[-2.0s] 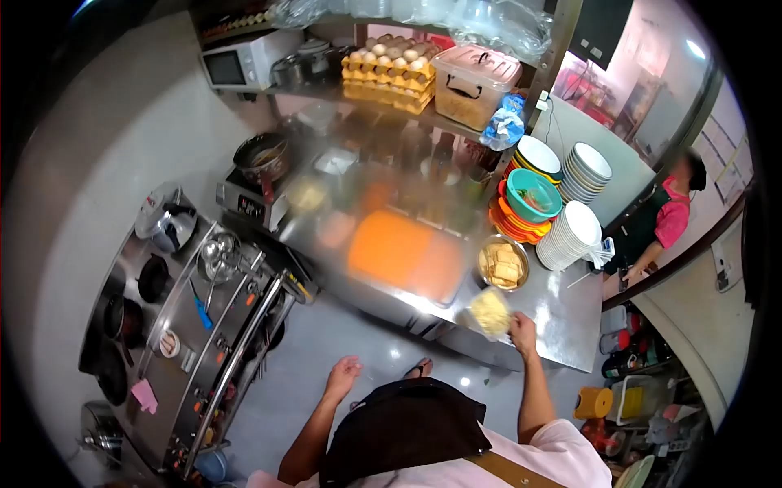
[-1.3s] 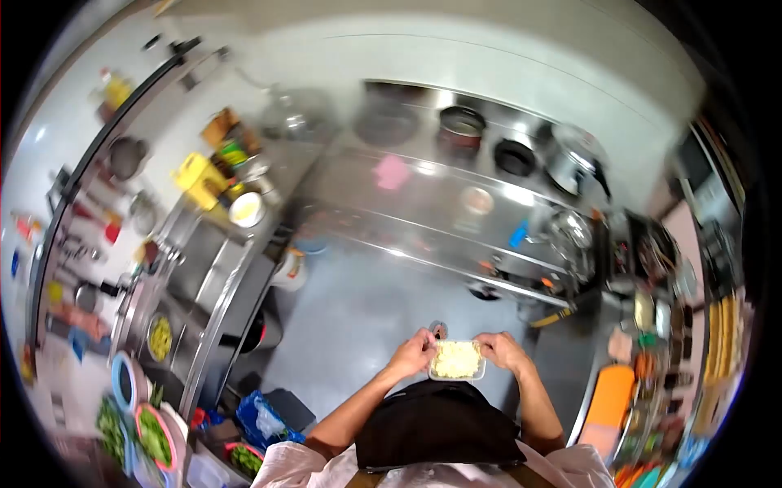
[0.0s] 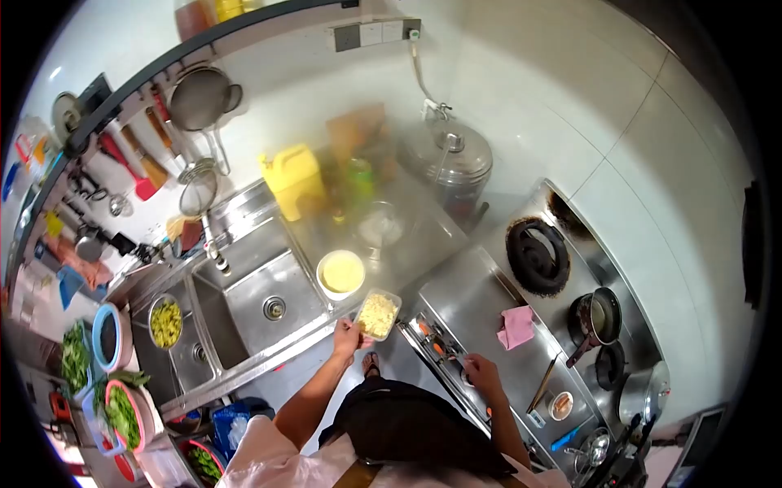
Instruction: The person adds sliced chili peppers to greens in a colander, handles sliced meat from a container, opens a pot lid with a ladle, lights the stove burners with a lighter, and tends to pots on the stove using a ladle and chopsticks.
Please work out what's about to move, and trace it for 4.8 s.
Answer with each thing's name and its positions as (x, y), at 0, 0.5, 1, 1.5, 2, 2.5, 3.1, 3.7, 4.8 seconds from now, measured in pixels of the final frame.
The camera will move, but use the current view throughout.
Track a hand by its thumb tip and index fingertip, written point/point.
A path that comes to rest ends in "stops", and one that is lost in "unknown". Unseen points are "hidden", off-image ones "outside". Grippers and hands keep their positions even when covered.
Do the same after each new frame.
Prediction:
clear rectangular container of chopped garlic: (376, 315) (396, 270) stops
left hand: (358, 324)/(353, 324) (377, 274)/(370, 269) (374, 265)/(377, 267) (366, 248)/(371, 254) (371, 246)/(373, 248) (328, 269)/(331, 258) (338, 268)/(334, 255) (371, 249)/(369, 234) (466, 372)/(472, 361)
right hand: (467, 363)/(467, 359) (464, 359)/(466, 355) (474, 346)/(474, 342) (477, 349)/(475, 344) (472, 348)/(470, 344) (471, 354)/(470, 350) (468, 356)/(466, 353) (468, 373)/(470, 371) (509, 409)/(504, 407)

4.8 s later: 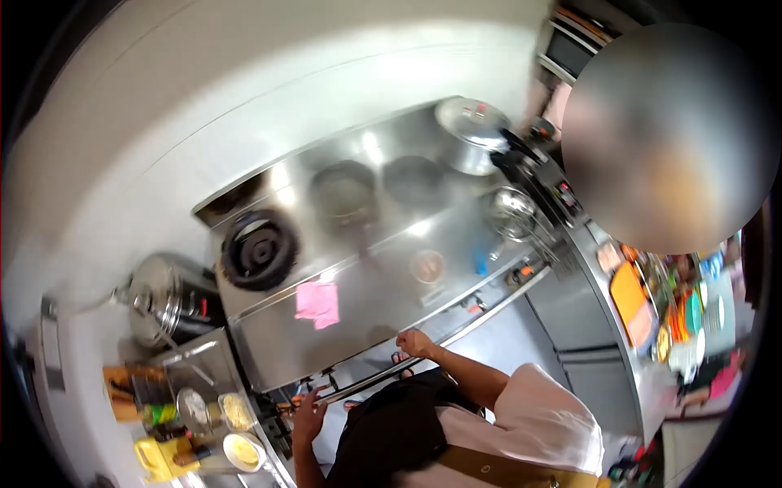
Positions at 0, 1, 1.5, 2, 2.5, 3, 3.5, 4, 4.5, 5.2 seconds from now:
teal colander with chopped greens: (693, 310) (693, 310) (693, 310) (693, 310) (693, 312) (697, 320) (667, 365) (643, 356) (573, 376) (384, 397)
small clear cup of sliced red chili: hidden hidden hidden hidden (701, 317) (705, 328) (677, 371) (657, 357) (591, 367) (396, 388)
left hand: (325, 405)/(318, 392) (501, 388)/(506, 375) (607, 403)/(610, 397) (686, 336)/(683, 334) (702, 316)/(696, 315) (702, 323)/(700, 319) (672, 367)/(671, 362) (642, 375)/(638, 367) (568, 412)/(560, 402) (397, 427)/(388, 422)
right hand: (399, 343)/(397, 345) (503, 460)/(496, 461) (546, 470)/(544, 469) (557, 461)/(555, 460) (610, 446)/(609, 445) (659, 417)/(658, 415) (680, 372)/(681, 367) (666, 350)/(663, 351) (608, 352)/(603, 354) (401, 369)/(399, 369)

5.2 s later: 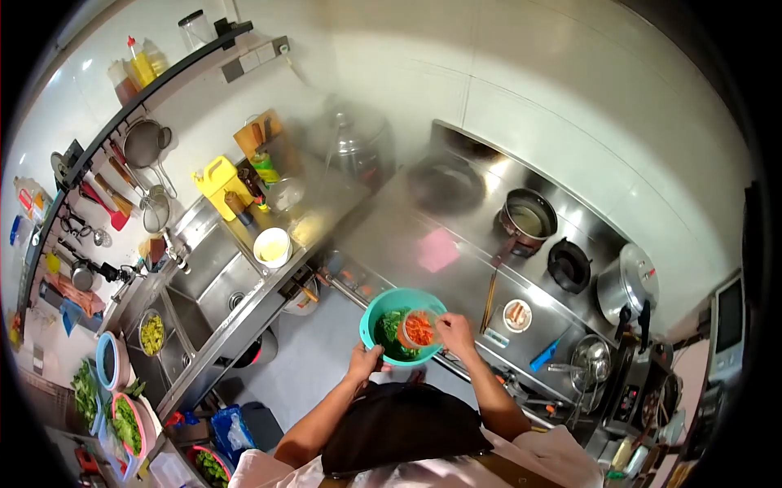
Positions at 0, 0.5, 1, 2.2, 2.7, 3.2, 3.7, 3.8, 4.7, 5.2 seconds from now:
teal colander with chopped greens: (403, 326) (383, 254) (377, 238) (377, 238) (377, 238) (380, 236) (385, 245) (383, 245) (339, 180) (307, 161)
small clear cup of sliced red chili: (419, 328) (399, 258) (380, 222) (385, 225) (385, 216) (316, 195) (250, 225) stops
left hand: (381, 348)/(380, 341) (367, 269)/(363, 264) (360, 214)/(372, 218) (365, 216)/(379, 225) (370, 210)/(377, 221) (302, 198)/(310, 205) (242, 226)/(250, 230) (246, 231)/(252, 235) (272, 212)/(271, 214) (268, 218)/(266, 220)
right hand: (439, 322)/(437, 323) (415, 252)/(413, 255) (393, 213)/(393, 219) (401, 218)/(400, 220) (400, 215)/(401, 215) (394, 225)/(400, 222) (398, 254)/(400, 256) (397, 253)/(397, 255) (347, 192)/(347, 193) (310, 170)/(311, 173)

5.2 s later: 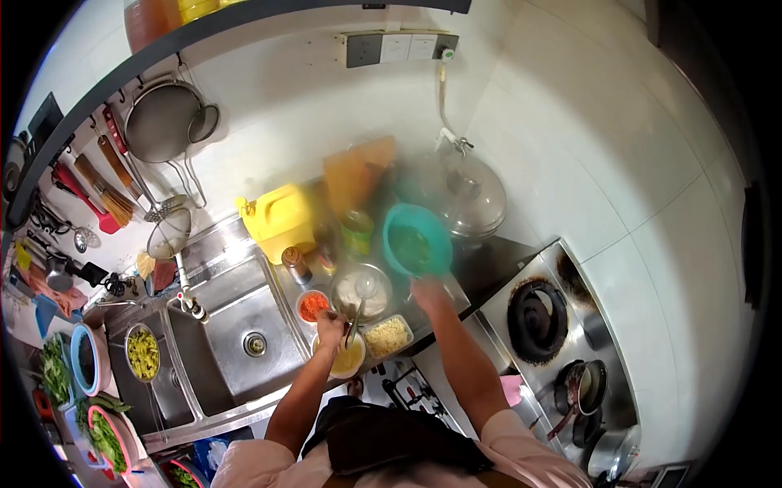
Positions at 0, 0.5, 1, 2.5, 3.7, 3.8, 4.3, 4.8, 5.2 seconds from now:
long-handled steel ladle: (455, 220) (455, 220) (455, 220) (452, 249) (527, 260) (545, 272) (560, 304) (572, 297) (568, 302)
large steel stockpot lid: (459, 193) (459, 193) (459, 193) (459, 193) (459, 193) (459, 193) (464, 191) (460, 198) (480, 213)
left hand: (344, 314)/(340, 313) (343, 314)/(337, 314) (343, 316)/(337, 314) (449, 328)/(447, 320) (495, 332)/(490, 317) (500, 350)/(501, 331) (484, 193)/(485, 181) (477, 193)/(475, 180) (500, 212)/(499, 202)
right hand: (425, 272)/(421, 272) (419, 276)/(419, 275) (434, 305)/(428, 306) (558, 429)/(564, 432) (503, 313)/(502, 313) (504, 322)/(504, 324) (516, 379)/(516, 384) (527, 373)/(526, 379) (524, 375)/(522, 380)

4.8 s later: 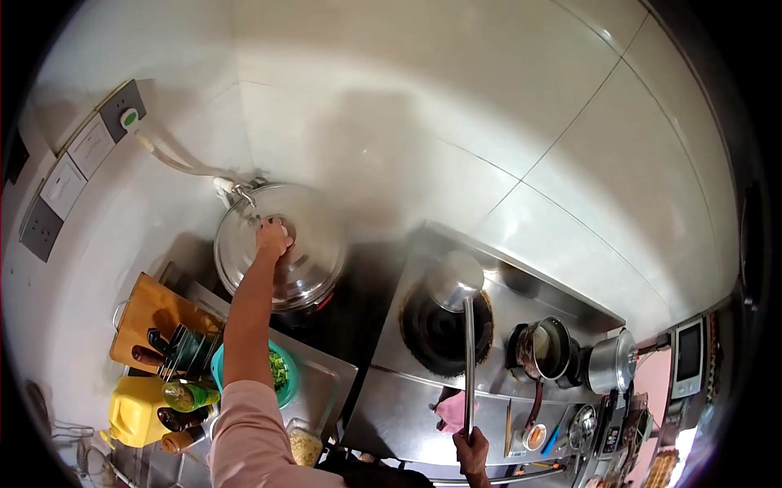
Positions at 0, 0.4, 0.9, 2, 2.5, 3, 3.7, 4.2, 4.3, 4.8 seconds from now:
long-handled steel ladle: (469, 348) (467, 353) (484, 362) (433, 408) (325, 461) (296, 431) (299, 360) (299, 369) (297, 367) (294, 433)
large steel stockpot lid: (281, 244) (308, 256) (316, 255) (335, 262) stops
left hand: (287, 241)/(278, 223) (326, 249)/(319, 237) (351, 249)/(346, 244) (392, 392)/(386, 373) (366, 458)/(375, 453) (346, 430)/(336, 422) (324, 374)/(312, 368) (334, 394)/(313, 381) (338, 402)/(310, 386) (154, 318)/(118, 294)
right hand: (457, 436)/(460, 440) (454, 440)/(457, 443) (461, 448)/(462, 450) (428, 468)/(430, 466) (366, 487)/outside (365, 476)/(350, 471) (450, 464)/(445, 453) (420, 471)/(416, 460) (419, 471)/(416, 459) (429, 462)/(426, 451)

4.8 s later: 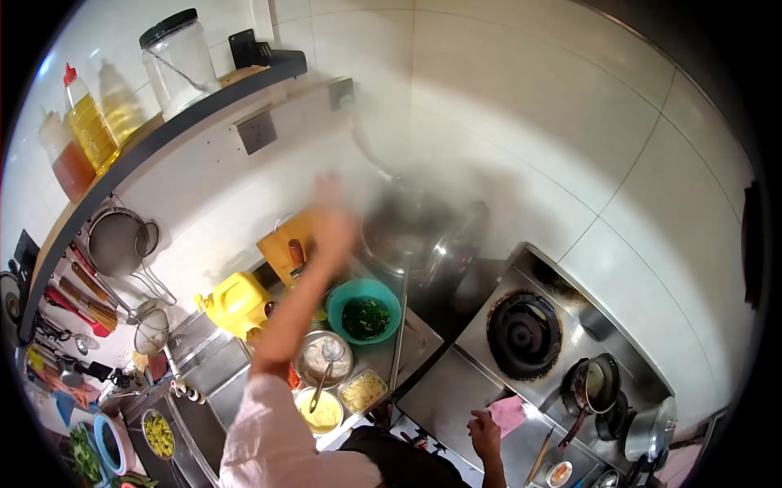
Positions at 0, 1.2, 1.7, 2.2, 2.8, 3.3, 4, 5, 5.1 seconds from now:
long-handled steel ladle: (402, 317) (413, 312) (418, 269) (390, 267) (430, 253) (592, 392) (621, 440) (614, 425) (617, 418)
left hand: (352, 205)/(339, 179) (418, 346)/(415, 346) (412, 274)/(409, 275) (387, 289)/(379, 290) (399, 289)/(387, 297) (533, 399)/(534, 403) (582, 449)/(578, 451) (554, 447)/(561, 435) (554, 447)/(558, 438)
right hand: (473, 423)/(474, 414) (475, 428)/(477, 421) (475, 441)/(477, 434) (472, 433)/(475, 426) (466, 442)/(468, 434) (505, 477)/(507, 469) outside outside outside/(518, 487)

